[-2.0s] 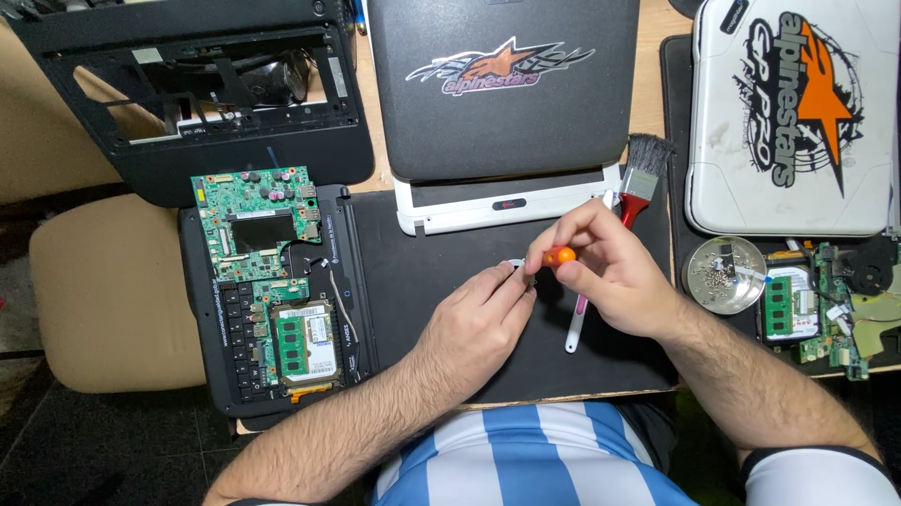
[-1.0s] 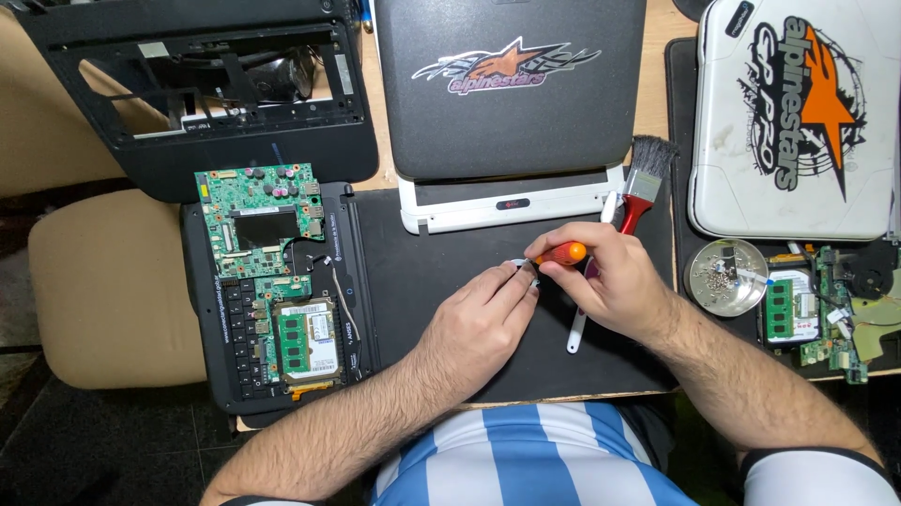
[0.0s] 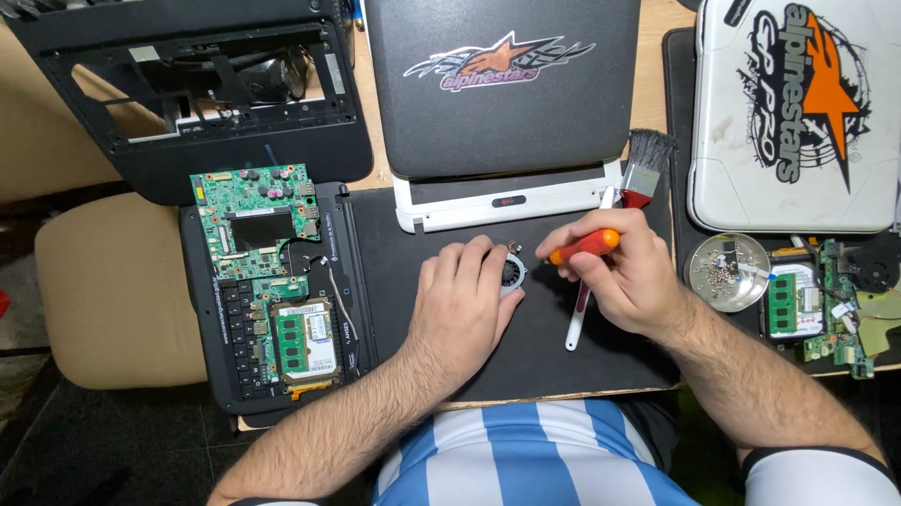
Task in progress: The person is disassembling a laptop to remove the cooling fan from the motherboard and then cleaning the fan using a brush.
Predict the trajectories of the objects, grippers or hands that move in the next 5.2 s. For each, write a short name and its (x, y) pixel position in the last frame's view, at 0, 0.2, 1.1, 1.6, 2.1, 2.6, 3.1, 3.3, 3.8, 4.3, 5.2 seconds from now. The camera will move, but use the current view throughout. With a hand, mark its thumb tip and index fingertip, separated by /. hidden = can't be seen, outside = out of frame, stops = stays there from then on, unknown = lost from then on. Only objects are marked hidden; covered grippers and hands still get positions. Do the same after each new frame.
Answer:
orange and red screwdriver: (581, 249) (592, 243) (563, 248) (557, 254) (559, 248) (563, 231) (568, 227) (566, 225) (555, 242) (545, 263) (553, 273)
small black cooling fan: (507, 273) (510, 285) (517, 292) (520, 299) (524, 293) (533, 300) (513, 274) (508, 276) stops
left hand: (518, 290)/(502, 251) (511, 292)/(510, 276) (518, 293)/(506, 290) (514, 287)/(503, 302) (519, 283)/(507, 297) (532, 299)/(525, 289) (516, 280)/(503, 271) (520, 284)/(506, 279) stops
right hand: (574, 251)/(574, 232) (566, 251)/(588, 220) (539, 272)/(550, 234) (530, 278)/(543, 248) (530, 273)/(546, 243) (540, 254)/(542, 215) (543, 249)/(555, 213) (536, 243)/(554, 213) (525, 257)/(544, 230) (523, 267)/(520, 251) (521, 279)/(524, 267)

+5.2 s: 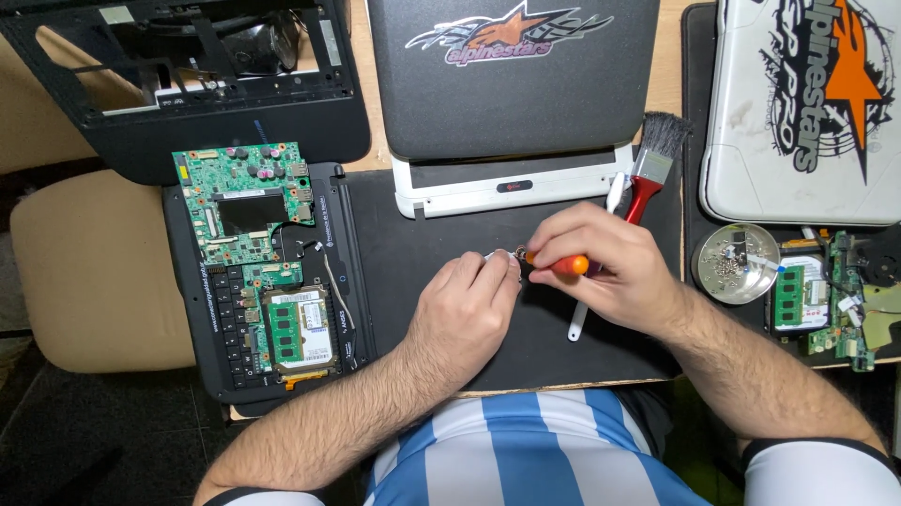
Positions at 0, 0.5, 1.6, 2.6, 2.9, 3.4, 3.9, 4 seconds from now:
orange and red screwdriver: (562, 264) (558, 260) (542, 259) (579, 268) (574, 281) (581, 275) (590, 264) (602, 256)
small black cooling fan: (510, 263) (510, 262) (501, 262) (509, 279) stops
gray metal fan cover plate: (501, 256) (500, 257) (497, 256) (513, 282) stops
left hand: (513, 283)/(508, 268) (515, 283)/(508, 272) (513, 283)/(503, 281) (507, 260)/(498, 262) (496, 255)/(493, 262) (495, 254)/(493, 258) (507, 251)/(492, 253) (509, 250)/(491, 253)
right hand: (528, 271)/(532, 258) (532, 268)/(539, 223) (542, 271)/(527, 251) (584, 258)/(559, 249) (571, 268)/(548, 263) (585, 257)/(559, 253) (599, 241)/(572, 239) (616, 231)/(587, 226)

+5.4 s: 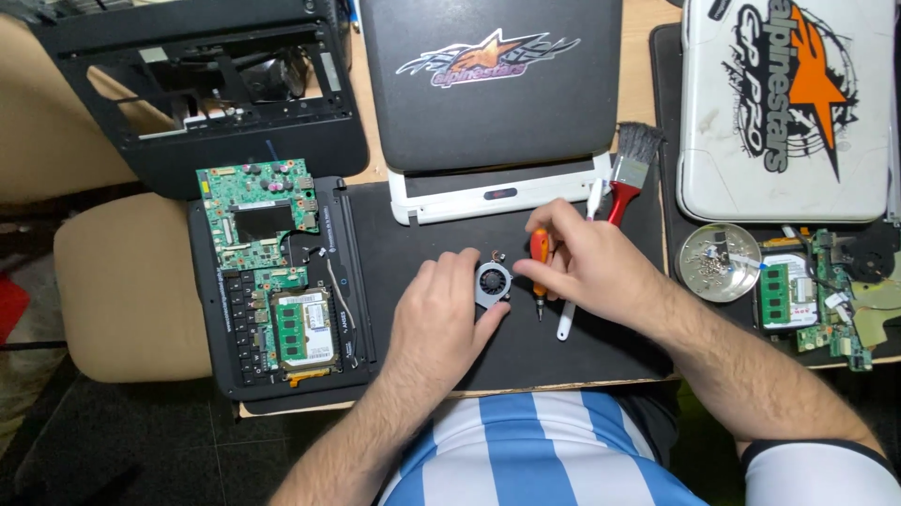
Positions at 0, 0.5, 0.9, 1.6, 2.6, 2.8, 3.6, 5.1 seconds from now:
orange and red screwdriver: (539, 264) (525, 253) (514, 245) stops
small black cooling fan: (493, 281) (492, 266) (506, 261) (506, 259) (552, 243) (543, 244) (542, 254) (505, 263)
gray metal fan cover plate: (490, 285) (488, 275) (498, 268) (495, 263) (488, 299) (481, 294) (556, 265) (556, 265)
red-handled paintbrush: (624, 193) (624, 193) (624, 193) (624, 193) (624, 193) (624, 193) (624, 193) (647, 161)
left hand: (495, 306)/(475, 254) (499, 291)/(471, 279) (512, 293)/(499, 271) (481, 277)/(487, 288) (492, 331)/(504, 290) (503, 306)/(490, 293) (514, 327)/(473, 245) (506, 264)/(518, 254)
right hand: (527, 264)/(534, 230) (515, 290)/(500, 245) (518, 272)/(512, 233) (513, 280)/(540, 249) (574, 258)/(560, 211) (569, 262)/(557, 214) (568, 255)/(537, 221) (644, 183)/(662, 169)

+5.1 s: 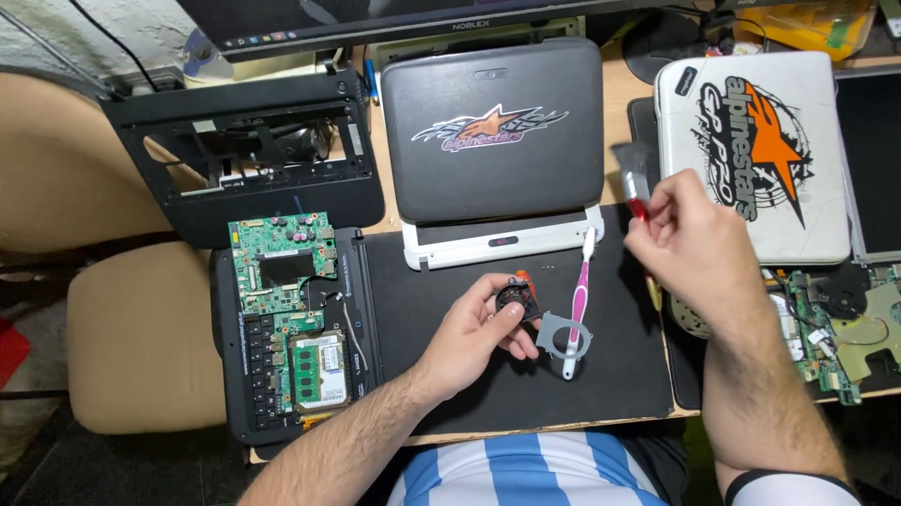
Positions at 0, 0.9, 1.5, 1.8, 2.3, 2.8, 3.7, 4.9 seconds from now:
red-handled paintbrush: (639, 211) (645, 239) (619, 254) (627, 254) (606, 273) (606, 252) (640, 255) (623, 246)
left hand: (518, 304)/(528, 294) (507, 297)/(517, 291) (533, 323)/(548, 317) (522, 311)/(540, 309) (530, 318)/(537, 322) (528, 320)/(540, 329) (521, 311)/(539, 320) (529, 321)/(543, 324)
right hand: (638, 229)/(652, 218) (724, 197)/(696, 199) (630, 256)/(645, 248) (626, 262)/(630, 248) (583, 287)/(586, 278) (578, 256)/(582, 258) (619, 250)/(615, 258) (596, 248)/(594, 252)

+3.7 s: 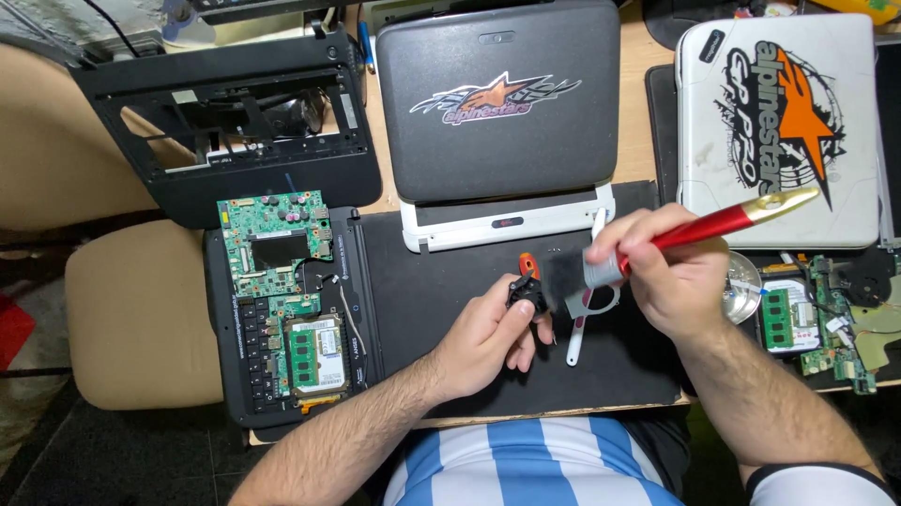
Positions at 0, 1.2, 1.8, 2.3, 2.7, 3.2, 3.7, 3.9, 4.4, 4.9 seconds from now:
red-handled paintbrush: (655, 246) (635, 235) (617, 247) (659, 248) (621, 261) (629, 263) (638, 238) (613, 252) (656, 235) (614, 274)
left hand: (523, 299)/(542, 309) (531, 310)/(545, 313) (519, 303)/(540, 313) (516, 300)/(539, 316) (546, 330)/(550, 310) (535, 309)/(541, 313) (532, 311)/(542, 314) (530, 310)/(542, 314) (527, 309)/(543, 314) (535, 318)/(533, 315)
right hand: (631, 239)/(626, 246) (605, 235)/(602, 239) (584, 248)/(584, 251) (641, 242)/(624, 253) (592, 262)/(586, 267) (595, 270)/(590, 276) (600, 237)/(599, 242) (581, 256)/(582, 259) (625, 230)/(620, 239) (574, 280)/(577, 276)

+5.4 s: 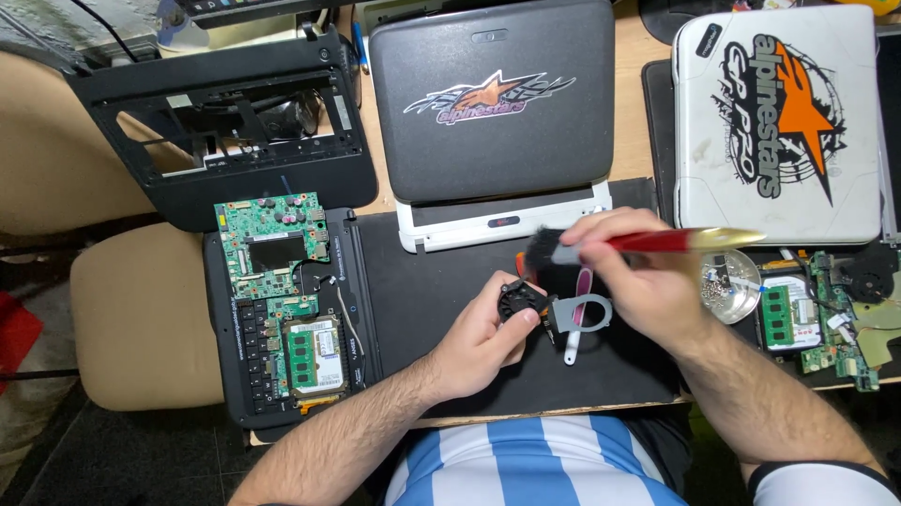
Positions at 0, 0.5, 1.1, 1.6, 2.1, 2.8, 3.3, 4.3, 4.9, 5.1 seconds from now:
red-handled paintbrush: (619, 246) (610, 249) (609, 253) (630, 268) (614, 252) (616, 266) (621, 270) (611, 243) (608, 242) (611, 260)
left hand: (531, 308)/(539, 311) (526, 313)/(535, 314) (527, 310)/(526, 310) (516, 310)/(530, 306) (507, 303)/(533, 302) (522, 306)/(529, 298) (516, 301)/(530, 301) (506, 302)/(529, 298) stops
right hand: (584, 242)/(584, 244) (573, 253)/(576, 260) (581, 257)/(576, 254) (614, 276)/(602, 273) (581, 250)/(584, 248) (587, 272)/(583, 267) (589, 278)/(585, 273) (574, 243)/(578, 242) (576, 240)/(580, 239) (579, 264)/(582, 257)

